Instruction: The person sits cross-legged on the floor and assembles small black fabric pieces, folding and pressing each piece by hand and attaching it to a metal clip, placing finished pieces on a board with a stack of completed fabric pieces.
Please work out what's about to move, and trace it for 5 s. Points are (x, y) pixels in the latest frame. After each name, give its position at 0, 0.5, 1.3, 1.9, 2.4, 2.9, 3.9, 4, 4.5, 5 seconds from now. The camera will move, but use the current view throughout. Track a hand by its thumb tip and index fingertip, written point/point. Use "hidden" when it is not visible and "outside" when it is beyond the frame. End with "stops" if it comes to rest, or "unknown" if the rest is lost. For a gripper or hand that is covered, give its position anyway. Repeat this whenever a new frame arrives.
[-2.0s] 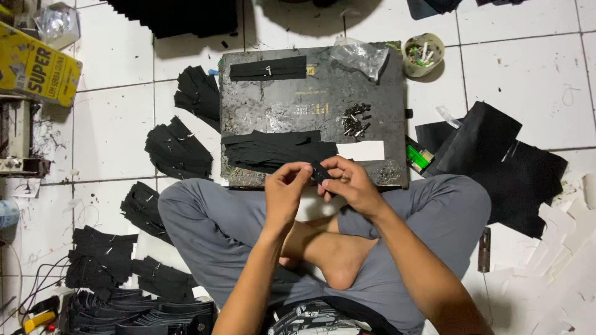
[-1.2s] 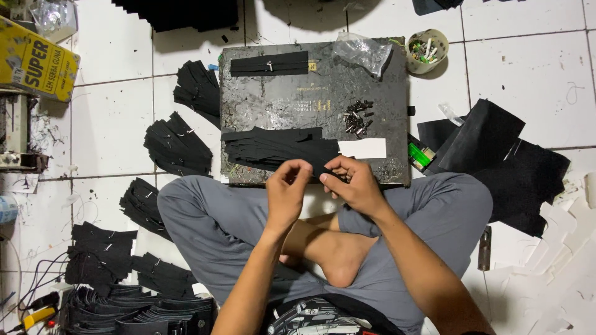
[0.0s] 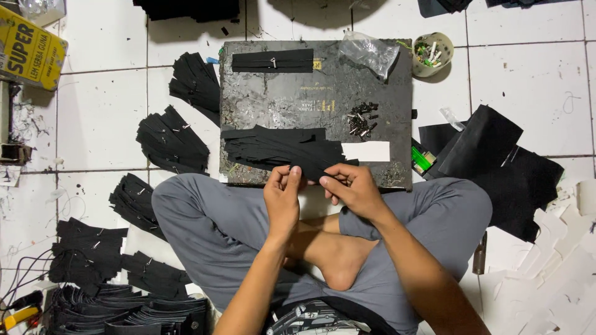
black zipper strip: (312, 175) (305, 174) (275, 78) stops
black zipper strip: hidden hidden hidden hidden hidden (303, 161) (324, 155) (330, 161) (344, 173) (345, 178)
left hand: (296, 169)/(297, 172) (270, 163)/(272, 166) (237, 86)/(229, 73) (256, 99)/(250, 83) (232, 101)/(234, 93) (297, 179)/(303, 177) (322, 156)/(328, 158) (326, 164)/(333, 165) (338, 170)/(340, 162) (339, 173)/(340, 175)
right hand: (326, 182)/(321, 181) (333, 179)/(319, 179) (320, 68)/(321, 56) (315, 91)/(310, 78) (341, 138)/(336, 131) (333, 164)/(332, 156) (335, 192)/(339, 184) (344, 179)/(341, 176) (350, 169)/(348, 166) (350, 181)/(348, 177)

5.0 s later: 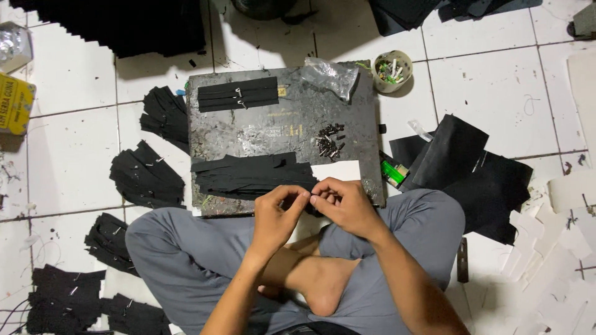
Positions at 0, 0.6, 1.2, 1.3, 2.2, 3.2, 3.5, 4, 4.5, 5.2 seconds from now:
small metal zipper slider: hidden hidden hidden hidden (334, 155) (327, 170) (327, 174) (317, 180) (312, 185) (309, 185)
left hand: (305, 196)/(306, 198) (309, 188)/(313, 188) (309, 188)/(311, 188) (309, 188)/(312, 188) (303, 188)/(306, 187) (303, 189)/(305, 187) (304, 189)/(307, 186) (307, 192)/(309, 193) stops
right hand: (317, 202)/(315, 198) (319, 186)/(317, 183) (344, 154)/(339, 145) (336, 151)/(332, 138) (339, 158)/(333, 147) (331, 169)/(329, 160) (329, 174)/(327, 166) (322, 182)/(321, 174) (317, 189)/(316, 182) (311, 190)/(311, 184)

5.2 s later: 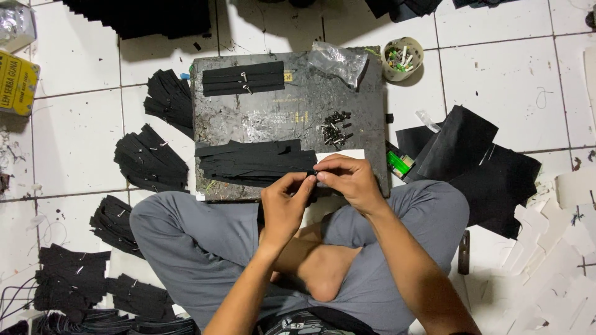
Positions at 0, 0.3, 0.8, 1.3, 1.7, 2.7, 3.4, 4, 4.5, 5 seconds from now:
black zipper strip: (314, 184) (314, 189) (315, 193) (315, 188) (315, 186) (314, 186) (315, 189) (314, 189) (313, 190) (316, 197)
right hand: (317, 177)/(316, 171) (319, 176)/(316, 171) (318, 176)/(313, 175) (320, 178)/(318, 172) (318, 180)/(315, 173) (317, 180)/(314, 175) (317, 182)/(314, 180) (314, 183)/(313, 177) (312, 184)/(311, 176) (312, 183)/(309, 182)

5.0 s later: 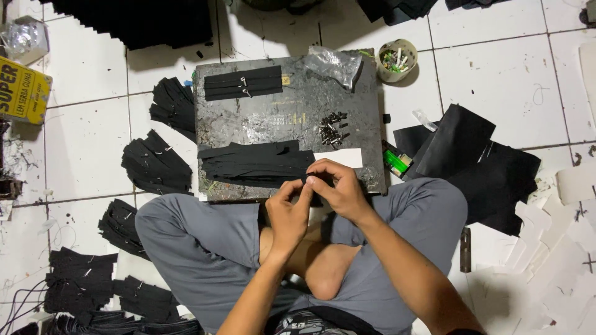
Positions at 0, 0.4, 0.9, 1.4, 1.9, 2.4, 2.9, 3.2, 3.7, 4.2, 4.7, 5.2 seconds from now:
black zipper strip: (314, 193) (313, 190) (316, 188) (313, 185) (302, 182) (303, 185) (297, 185) (297, 185) (292, 183) (295, 183) (269, 150) (245, 81)
small metal zipper slider: hidden hidden hidden hidden hidden hidden hidden hidden hidden hidden (270, 150) (247, 84)
left hand: (310, 184)/(313, 184) (309, 186)/(312, 185) (310, 186)/(314, 185) (301, 181)/(303, 175) (291, 177)/(292, 175) (296, 181)/(296, 177) (287, 179)/(286, 176) (287, 180)/(286, 183) (278, 180)/(278, 180) (278, 182)/(283, 188) (244, 153)/(242, 157) (210, 96)/(203, 85)
right hand: (309, 178)/(307, 178) (309, 178)/(308, 178) (311, 179)/(310, 178) (311, 181)/(311, 179) (311, 185)/(310, 186) (309, 187)/(306, 183) (308, 189)/(305, 184) (307, 188)/(304, 184) (306, 190)/(302, 186) (307, 187)/(303, 186) (317, 147)/(316, 134) (287, 80)/(284, 64)

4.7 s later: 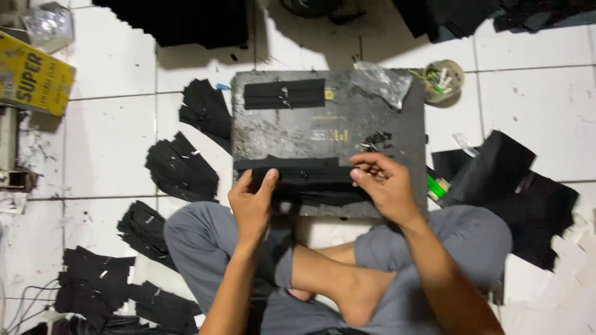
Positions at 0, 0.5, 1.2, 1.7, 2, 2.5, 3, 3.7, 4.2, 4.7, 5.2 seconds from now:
black zipper strip: (304, 174) (282, 98) (285, 99) (286, 100) (286, 105) stops
black zipper strip: hidden hidden hidden hidden hidden (306, 180) (335, 206) (359, 208) (353, 214) stops
small metal zipper slider: (304, 174) (284, 101) stops
left hand: (276, 173)/(272, 177) (243, 111)/(237, 99) (259, 125)/(254, 102) (256, 126)/(248, 96) (233, 123)/(233, 110) (264, 187)/(270, 180) (329, 191)/(334, 189) (359, 212)/(358, 206) (345, 205)/(349, 209) (345, 212)/(346, 210) (347, 214)/(349, 214)
right hand: (354, 174)/(353, 160) (326, 101)/(324, 85) (324, 119)/(320, 99) (329, 121)/(325, 103) (338, 168)/(335, 159) (341, 187)/(344, 186) (349, 231)/(348, 218) (366, 205)/(365, 200) (359, 214)/(360, 212) (355, 211)/(354, 204) (365, 171)/(366, 165)

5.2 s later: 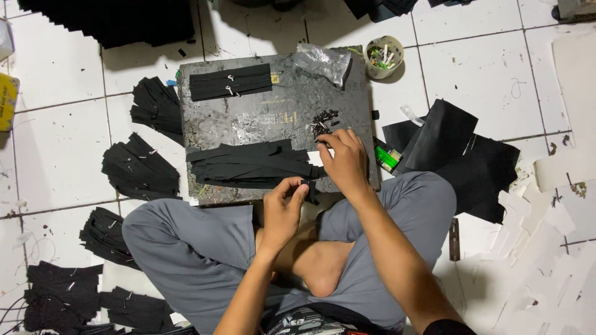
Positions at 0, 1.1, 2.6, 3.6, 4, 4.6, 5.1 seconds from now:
black zipper strip: (310, 191) (305, 189) (311, 175) (309, 179) stops
small metal zipper slider: hidden (326, 151) (318, 158) (311, 162) (309, 164) stops
left hand: (304, 187)/(307, 187) (298, 183)/(300, 183) (308, 170)/(309, 170) (305, 171)/(306, 172) (302, 171)/(304, 173) stops
right hand: (320, 146)/(319, 140) (333, 152)/(328, 146) (321, 157)/(319, 151) (314, 167)/(313, 157) (313, 165)/(309, 160) (312, 166)/(307, 164) (313, 167)/(307, 167)

